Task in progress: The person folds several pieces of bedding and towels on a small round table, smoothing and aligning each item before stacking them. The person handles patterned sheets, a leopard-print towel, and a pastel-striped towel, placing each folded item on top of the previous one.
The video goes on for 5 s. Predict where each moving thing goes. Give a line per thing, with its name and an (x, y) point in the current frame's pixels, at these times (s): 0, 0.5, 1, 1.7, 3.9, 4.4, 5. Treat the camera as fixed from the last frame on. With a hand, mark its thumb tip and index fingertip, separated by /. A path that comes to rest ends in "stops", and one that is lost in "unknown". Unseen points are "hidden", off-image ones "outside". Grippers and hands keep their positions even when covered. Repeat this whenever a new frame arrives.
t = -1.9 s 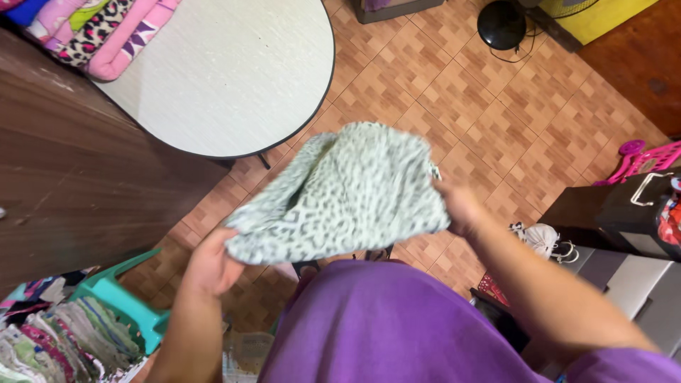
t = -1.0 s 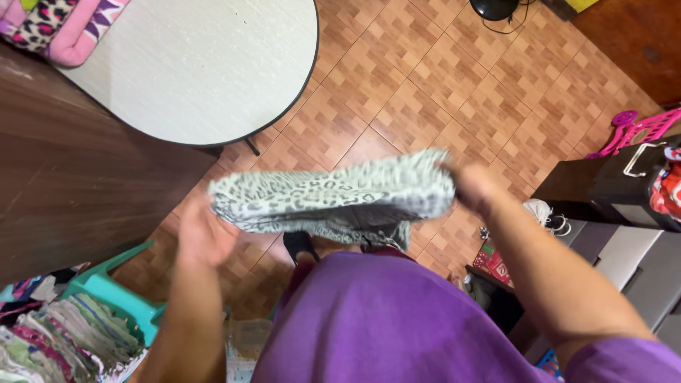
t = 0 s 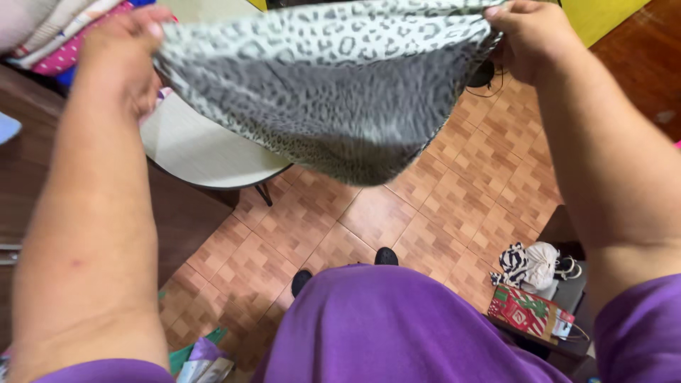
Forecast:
pale green leopard-print sheet: (330, 90) (363, 104) (379, 246) (416, 128) outside (221, 174) (228, 167)
left hand: (158, 17)/(162, 9) (232, 90)/(238, 90) (268, 280)/(272, 277) (306, 56)/(297, 63) unknown
right hand: (490, 5)/(486, 8) (493, 109)/(488, 113) (470, 273)/(462, 277) (521, 91)/(511, 94) outside (355, 172)/(353, 160) (365, 204)/(358, 193)

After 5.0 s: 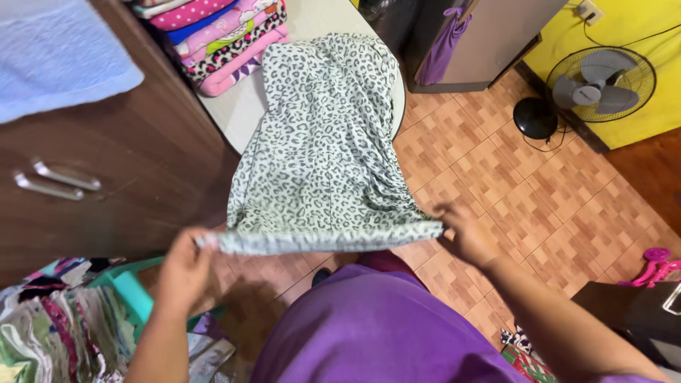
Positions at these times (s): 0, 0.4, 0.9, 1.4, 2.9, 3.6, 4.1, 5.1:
pale green leopard-print sheet: (321, 151) (337, 94) (341, 96) (347, 92) (339, 127) (351, 104) (350, 107) (359, 106)
left hand: (215, 235)/(214, 230) (230, 7)/(220, 4) (348, 144)/(333, 153) (333, 119)/(322, 128) (288, 138)/(279, 131) (290, 88)/(280, 81) (286, 94)/(273, 97) (352, 120)/(347, 134)
right hand: (438, 233)/(436, 220) (443, 81)/(448, 73) (389, 49)/(395, 19) (376, 49)/(363, 51) (399, 131)/(401, 121) (406, 81)/(422, 71) (350, 89)/(340, 63) (365, 79)/(351, 78)

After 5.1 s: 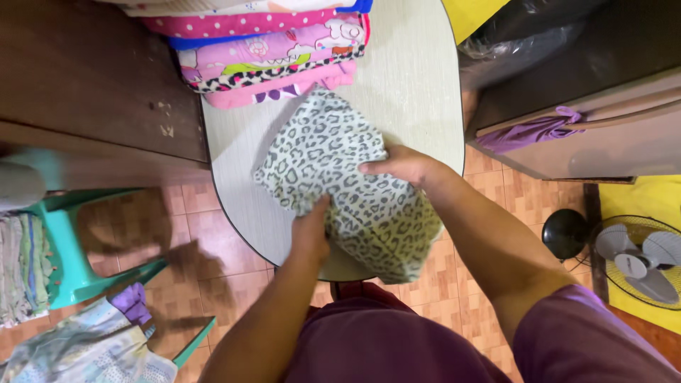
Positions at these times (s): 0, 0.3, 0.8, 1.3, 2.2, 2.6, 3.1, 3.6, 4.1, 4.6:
pale green leopard-print sheet: (346, 183) (372, 82) (342, 205) (332, 221) (359, 170) (360, 170) (359, 173) (338, 228) (346, 94) outside
left hand: (327, 195)/(320, 197) (325, 165)/(319, 132) (283, 259)/(312, 249) (290, 266)/(307, 246) (380, 187)/(386, 132) (371, 172)/(367, 151) (357, 159)/(328, 152) (334, 214)/(344, 199) outside outside
right hand: (364, 168)/(359, 144) (426, 156)/(423, 112) (377, 257)/(358, 246) (363, 293)/(349, 265) (397, 187)/(387, 203) (347, 182)/(375, 147) (353, 189)/(383, 148) (383, 221)/(371, 198) (417, 146)/(430, 108) outside

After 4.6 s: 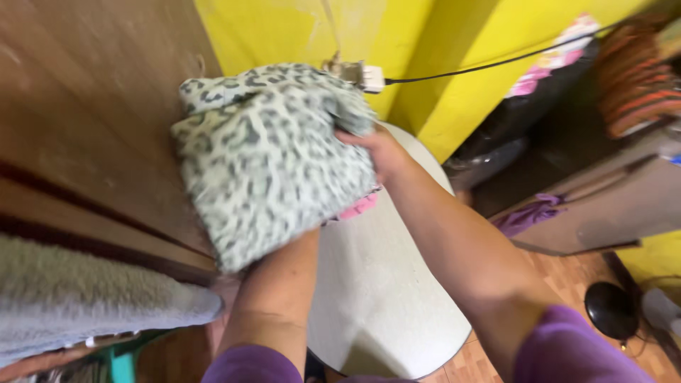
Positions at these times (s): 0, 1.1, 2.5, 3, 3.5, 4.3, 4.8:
pale green leopard-print sheet: (275, 160) (290, 130) (295, 129) (289, 135) (244, 154) hidden hidden
left hand: (334, 149)/(316, 130) (322, 147)/(296, 113) (320, 142)/(274, 116) (320, 150)/(293, 120) outside/(281, 336) outside outside
right hand: (345, 138)/(337, 117) (306, 144)/(307, 119) (345, 140)/(330, 143) (374, 210)/(370, 196) outside/(354, 341) outside outside

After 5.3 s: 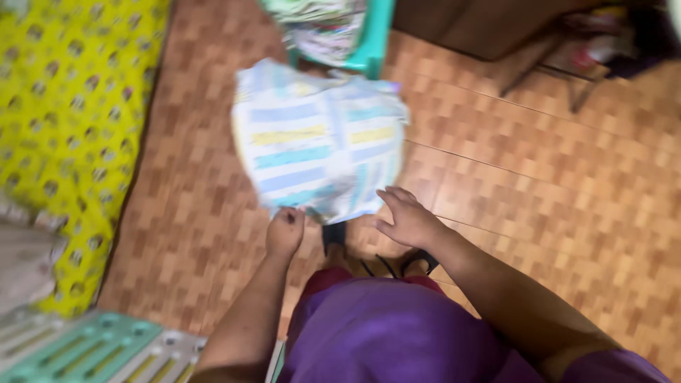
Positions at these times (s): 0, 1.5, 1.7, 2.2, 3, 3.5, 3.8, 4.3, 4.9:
pastel-striped patterned sheet: (319, 144) (266, 147) (254, 147) (245, 151) outside (568, 81) outside outside outside
left hand: (305, 210)/(295, 217) (235, 192)/(225, 189) (282, 226)/(243, 198) (235, 180)/(226, 160) outside outside (639, 10)/outside (616, 292)/(639, 271) (615, 127)/(592, 143)
right hand: (377, 223)/(382, 190) (305, 206)/(299, 193) (308, 179)/(299, 166) (268, 144)/(263, 136) outside outside outside outside outside

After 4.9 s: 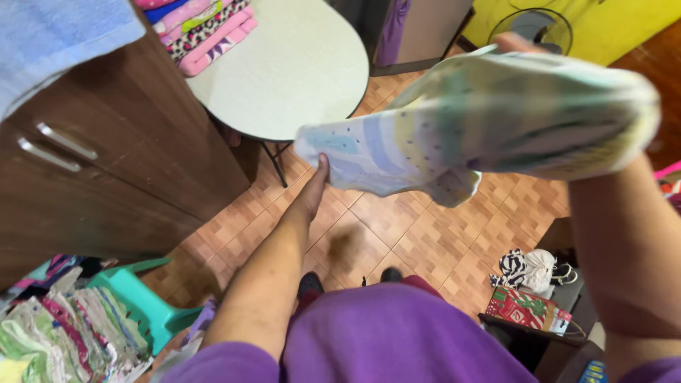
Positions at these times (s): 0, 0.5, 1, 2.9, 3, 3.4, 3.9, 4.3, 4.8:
pastel-striped patterned sheet: (468, 122) (412, 146) (422, 156) (330, 11) outside (303, 69) (303, 90) (304, 91) (310, 97)
left hand: (322, 156)/(330, 162) (253, 154)/(247, 165) (282, 182)/(299, 175) unknown
right hand: (528, 39)/(509, 75) (516, 30)/(478, 56) (480, 69)/(447, 88) outside outside (417, 82)/(412, 80) (401, 112)/(403, 108) (350, 71)/(344, 39) (294, 39)/(280, 27)

